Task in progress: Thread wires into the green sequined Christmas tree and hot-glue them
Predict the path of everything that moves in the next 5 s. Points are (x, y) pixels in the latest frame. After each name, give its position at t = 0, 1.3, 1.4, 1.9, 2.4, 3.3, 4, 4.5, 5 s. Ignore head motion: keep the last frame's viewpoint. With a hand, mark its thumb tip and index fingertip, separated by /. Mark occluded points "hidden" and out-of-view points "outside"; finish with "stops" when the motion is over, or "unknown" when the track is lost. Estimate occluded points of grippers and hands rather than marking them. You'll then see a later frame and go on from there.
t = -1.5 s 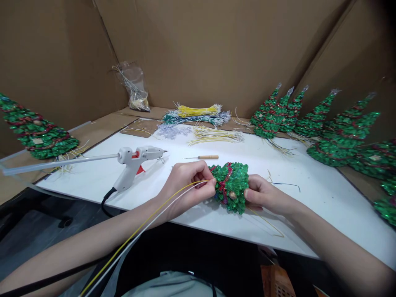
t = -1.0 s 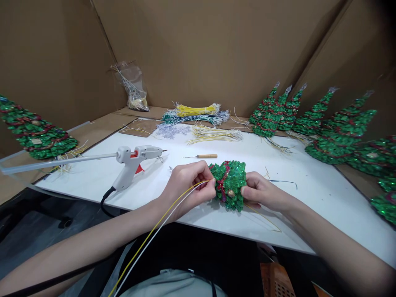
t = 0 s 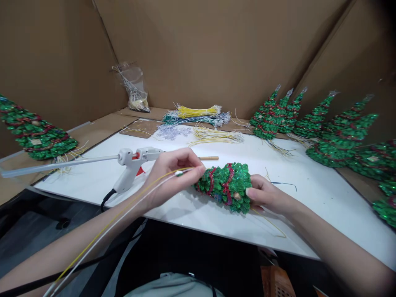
green sequined Christmas tree: (225, 186) (224, 185) (224, 186) (223, 183) (226, 185) (236, 182) (236, 181) (221, 185) (221, 186)
wooden-handled awl: (205, 158) (205, 158) (204, 159) (219, 146) (204, 134) hidden hidden (233, 125) (218, 148)
yellow and white wire pair: (114, 221) hidden hidden hidden hidden (214, 143) (214, 143) (200, 143) (195, 143)
right hand: (245, 193)/(240, 200) (252, 186)/(250, 197) (252, 184)/(252, 196) (250, 179)/(253, 192) (248, 177)/(262, 189) (247, 177)/(264, 193) (248, 181)/(263, 195) (247, 185)/(251, 201) (247, 187)/(243, 202)

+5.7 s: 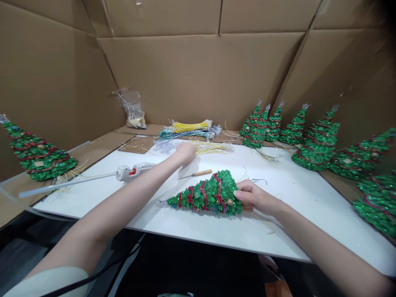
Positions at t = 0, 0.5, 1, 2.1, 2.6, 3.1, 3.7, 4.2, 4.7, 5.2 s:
green sequined Christmas tree: (210, 195) (210, 194) (210, 195) (216, 193) (217, 194) stops
yellow and white wire pair: (188, 155) (203, 138) (149, 164) (126, 228) (136, 229) (151, 230) (157, 241) (160, 248) stops
left hand: (196, 156)/(193, 153) (200, 144)/(200, 146) (192, 166)/(198, 165) (203, 198)/(197, 200) (202, 196)/(204, 199) (201, 200)/(203, 204) (204, 196)/(203, 204) stops
right hand: (232, 193)/(237, 207) (232, 194)/(233, 207) (234, 194)/(231, 206) (233, 196)/(230, 209) (233, 195)/(230, 209) (234, 196)/(234, 210) stops

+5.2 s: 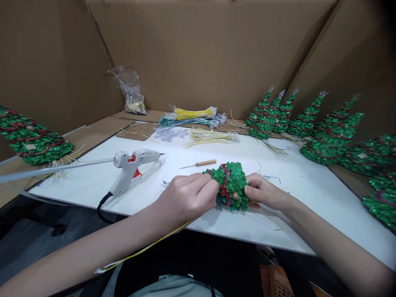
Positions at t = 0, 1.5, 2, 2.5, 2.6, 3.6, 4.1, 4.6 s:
yellow and white wire pair: (164, 237) (159, 231) (161, 235) (160, 226) (158, 227) (162, 229) (162, 228) (169, 232)
left hand: (211, 186)/(210, 196) (208, 188)/(211, 191) (214, 189)/(211, 195) (210, 188)/(216, 190) (210, 190)/(217, 192) (213, 187)/(213, 192) (210, 189)/(213, 190) (210, 189)/(208, 196)

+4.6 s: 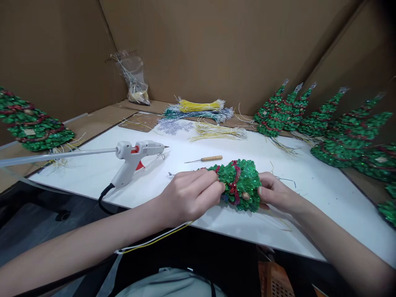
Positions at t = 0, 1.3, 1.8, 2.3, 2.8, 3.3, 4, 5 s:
yellow and white wire pair: (173, 230) (177, 230) (174, 234) (178, 231) (178, 229) (181, 229) (177, 226) (189, 229)
left hand: (219, 187)/(216, 194) (218, 190)/(218, 192) (218, 186)/(218, 187) (217, 182)/(215, 184) (222, 183)/(216, 187) (224, 183)/(220, 185) (218, 185)/(220, 183) (225, 185)/(221, 187)
right hand: (256, 193)/(246, 203) (258, 196)/(244, 198) (257, 197)/(245, 197) (257, 197)/(245, 198) (257, 197)/(242, 197) (258, 197)/(241, 198) (266, 190)/(253, 193) (230, 195)/(220, 171)

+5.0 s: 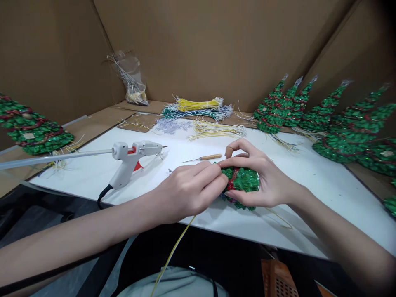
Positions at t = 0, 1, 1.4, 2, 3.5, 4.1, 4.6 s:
yellow and white wire pair: (186, 229) (178, 221) (184, 220) (184, 218) (175, 222) (176, 220) (178, 223)
left hand: (221, 184)/(219, 186) (212, 185)/(219, 184) (221, 188)/(222, 185) (221, 184)/(220, 184) (214, 184)/(216, 188) (215, 185)/(218, 186) (218, 187)/(219, 185)

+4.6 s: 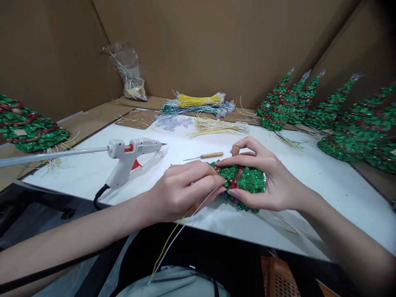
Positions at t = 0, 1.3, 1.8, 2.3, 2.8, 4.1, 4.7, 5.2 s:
yellow and white wire pair: (178, 227) (146, 226) (141, 224) (147, 227) (186, 187) (234, 180) (231, 182) (228, 175)
left hand: (220, 188)/(222, 186) (213, 191)/(210, 189) (206, 191)/(206, 192) (214, 193)/(218, 183) (210, 167)/(226, 169) (220, 181)/(229, 184) (220, 183)/(226, 185) (219, 175)/(224, 177)
right hand: (230, 189)/(218, 168) (220, 186)/(221, 185) (220, 184)/(224, 192) (222, 181)/(227, 191) (242, 163)/(243, 176) (237, 180)/(237, 186) (235, 180)/(236, 185) (233, 175)/(235, 181)

